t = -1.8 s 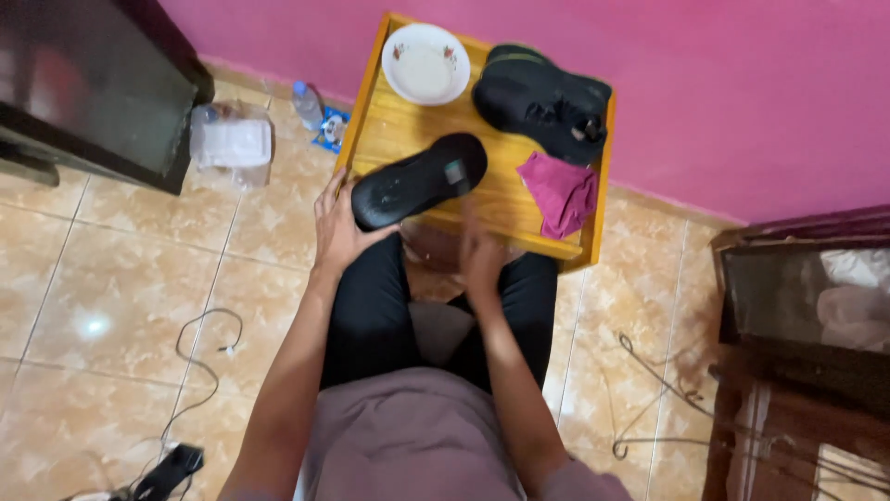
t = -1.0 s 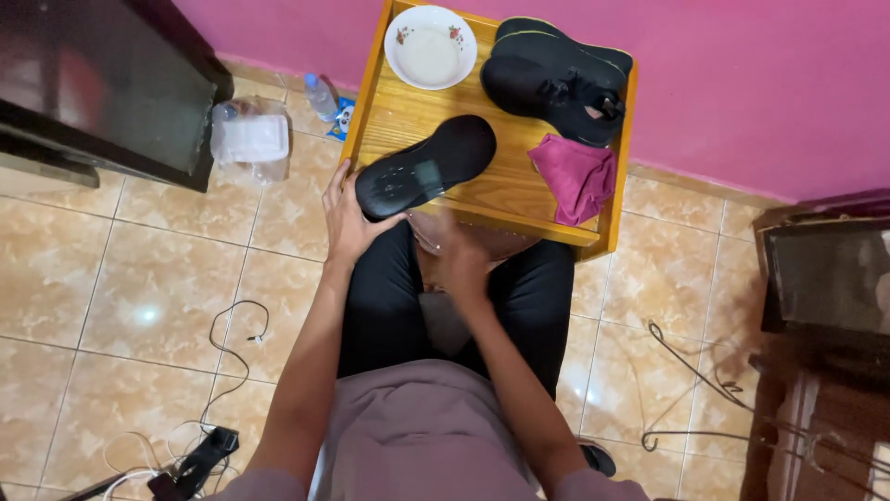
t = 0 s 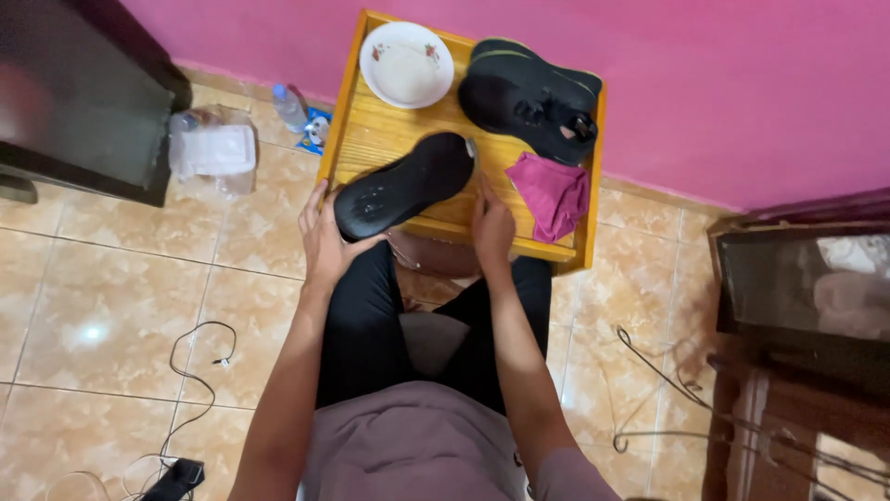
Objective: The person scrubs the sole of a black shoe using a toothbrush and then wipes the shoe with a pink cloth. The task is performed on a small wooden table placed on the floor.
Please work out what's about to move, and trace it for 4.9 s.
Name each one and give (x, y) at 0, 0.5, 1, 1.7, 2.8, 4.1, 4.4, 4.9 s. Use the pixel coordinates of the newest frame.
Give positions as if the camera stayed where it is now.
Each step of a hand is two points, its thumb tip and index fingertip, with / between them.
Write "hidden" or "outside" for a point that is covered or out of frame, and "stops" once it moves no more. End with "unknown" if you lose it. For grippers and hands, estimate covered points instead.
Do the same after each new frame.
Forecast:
black shoe with black sole: (405, 185) (409, 186) (414, 187) (416, 185) (423, 197) (417, 183) (413, 190) (429, 183)
teal and white toothbrush: (477, 173) (500, 142) (450, 93) (431, 79) stops
pink cloth: (551, 195) (551, 195) (551, 195) (538, 179) (475, 158) (439, 196) (462, 155) (405, 272)
left hand: (388, 242)/(343, 190) (394, 244)/(348, 193) (395, 245)/(351, 196) (398, 240)/(359, 192) (391, 246)/(381, 182) (391, 239)/(366, 184) (392, 246)/(368, 190) (391, 241)/(374, 189)
right hand: (481, 196)/(482, 174) (501, 166)/(500, 150) (472, 106)/(474, 90) (532, 199)/(555, 184) (463, 161)/(467, 143) (459, 202)/(463, 192) (453, 173)/(454, 158) (415, 258)/(408, 234)

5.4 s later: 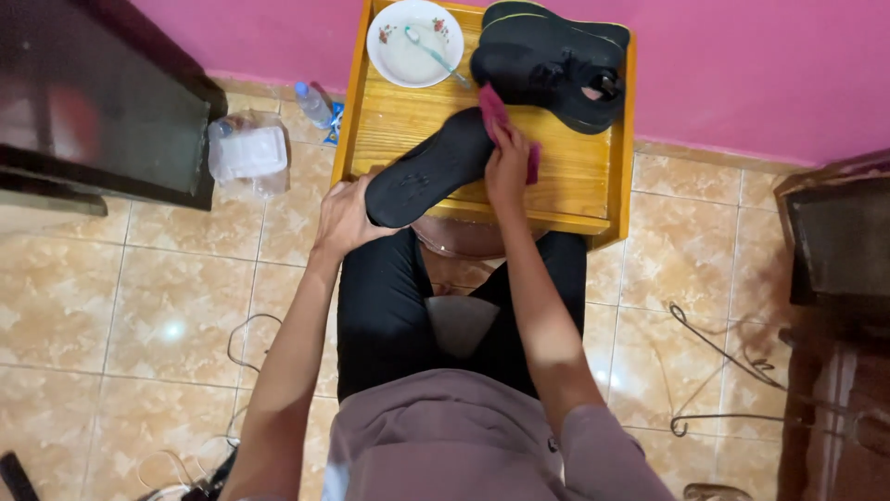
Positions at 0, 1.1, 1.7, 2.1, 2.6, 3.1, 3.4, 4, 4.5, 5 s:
black shoe with black sole: (431, 167) (419, 175) (424, 167) (406, 174) (405, 171) (423, 168) (408, 174) (417, 166) (409, 174) (424, 169)
pink cloth: (501, 124) (480, 121) (372, 237) (430, 149) (419, 197) (384, 188) (442, 210) (397, 195) (448, 141) (421, 236)
left hand: (403, 231)/(379, 180) (399, 232)/(376, 173) (390, 213)/(373, 172) (391, 231)/(365, 175) (390, 229)/(364, 174) (385, 225)/(369, 180) (392, 231)/(365, 177) (387, 229)/(365, 177) (392, 229)/(363, 176) (391, 238)/(377, 178)
right hand: (496, 149)/(490, 122) (467, 132)/(473, 125) (359, 228)/(361, 220) (413, 167)/(419, 146) (440, 175)/(443, 168) (368, 216)/(368, 203) (466, 185)/(468, 178) (375, 224)/(373, 195) (435, 159)/(444, 154) (441, 209)/(446, 207)

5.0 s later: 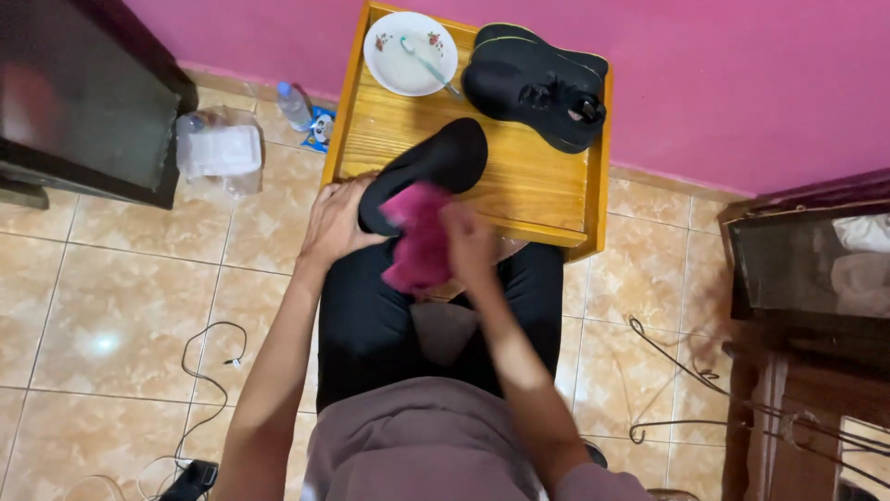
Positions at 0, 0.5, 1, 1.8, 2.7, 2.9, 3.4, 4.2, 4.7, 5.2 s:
black shoe with black sole: (426, 171) (428, 186) (439, 176) (444, 175) (439, 190) (434, 188) (445, 174) (389, 166) (375, 167) (399, 172)
pink cloth: (419, 237) (469, 122) (406, 201) (464, 156) (472, 137) (445, 162) (440, 187) (499, 209) (453, 157) (452, 151)
left hand: (389, 238)/(379, 177) (417, 248)/(378, 187) (405, 242)/(376, 192) (423, 233)/(449, 209) (421, 247)/(435, 200) (416, 249)/(416, 182) (428, 234)/(419, 180) (385, 193)/(315, 152) (344, 196)/(311, 192) (396, 203)/(338, 167)
right hand: (440, 211)/(444, 209) (466, 141)/(473, 123) (396, 237)/(392, 206) (455, 189)/(449, 164) (477, 153)/(470, 140) (449, 185)/(441, 175) (430, 220)/(415, 202) (538, 197)/(533, 188) (475, 128)/(470, 130) (455, 141)/(454, 134)

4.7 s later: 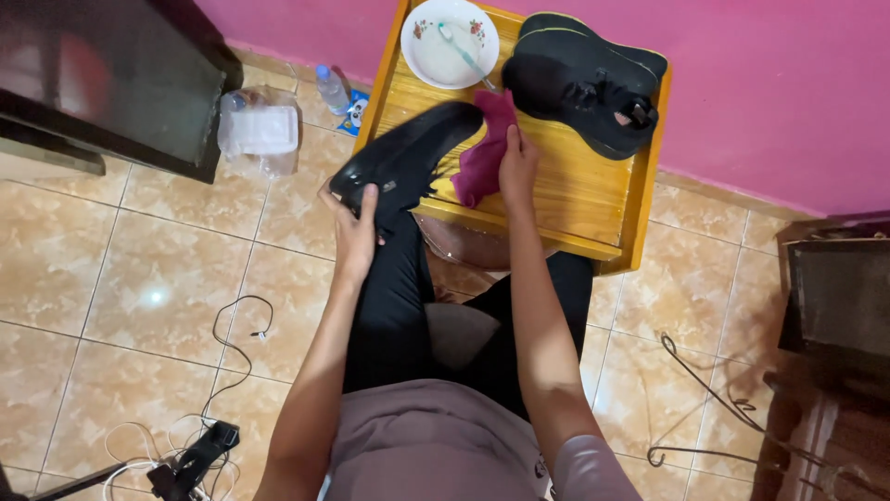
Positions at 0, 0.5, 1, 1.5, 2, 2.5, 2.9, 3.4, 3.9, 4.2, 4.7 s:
black shoe with black sole: (402, 157) (423, 165) (445, 159) (469, 168) (432, 169) (419, 183) (446, 176) (443, 175) (452, 171) (445, 176) (452, 172)
pink cloth: (485, 150) (484, 145) (468, 188) (463, 250) (565, 207) (449, 148) (446, 176) (572, 117) (529, 145) (502, 165) (457, 167)
left hand: (367, 185)/(337, 179) (418, 197)/(361, 156) (446, 197)/(395, 145) (453, 214)/(434, 160) (403, 230)/(383, 168) (417, 244)/(385, 173) (415, 246)/(399, 177) (399, 225)/(417, 173) (400, 217)/(424, 175) stops
right hand: (511, 122)/(506, 123) (487, 134)/(487, 127) (464, 196)/(466, 177) (497, 231)/(496, 222) (586, 210)/(614, 184) (442, 173)/(450, 134) (417, 196)/(418, 159) (568, 146)/(584, 125) (527, 169)/(540, 135) (484, 200)/(493, 163) (438, 194)/(443, 163)

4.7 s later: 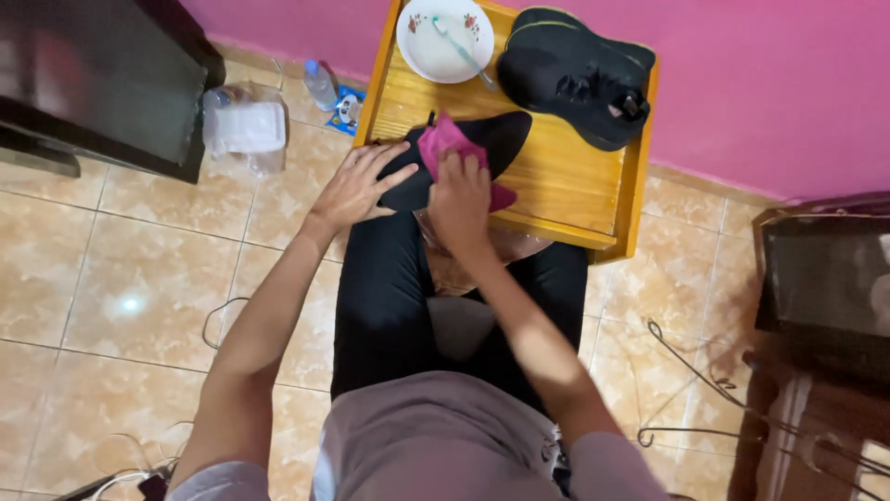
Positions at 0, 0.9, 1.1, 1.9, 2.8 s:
pink cloth: (455, 153) (429, 150) (508, 130) (571, 128) (401, 224)
left hand: (397, 207)/(420, 167) (396, 202)/(419, 164) (400, 200)/(419, 159) (424, 207)/(397, 137) (405, 186)/(394, 144)
right hand: (436, 181)/(441, 150) (443, 177)/(429, 165) (519, 129)/(524, 109) (591, 129)/(603, 115) (447, 234)/(442, 218)

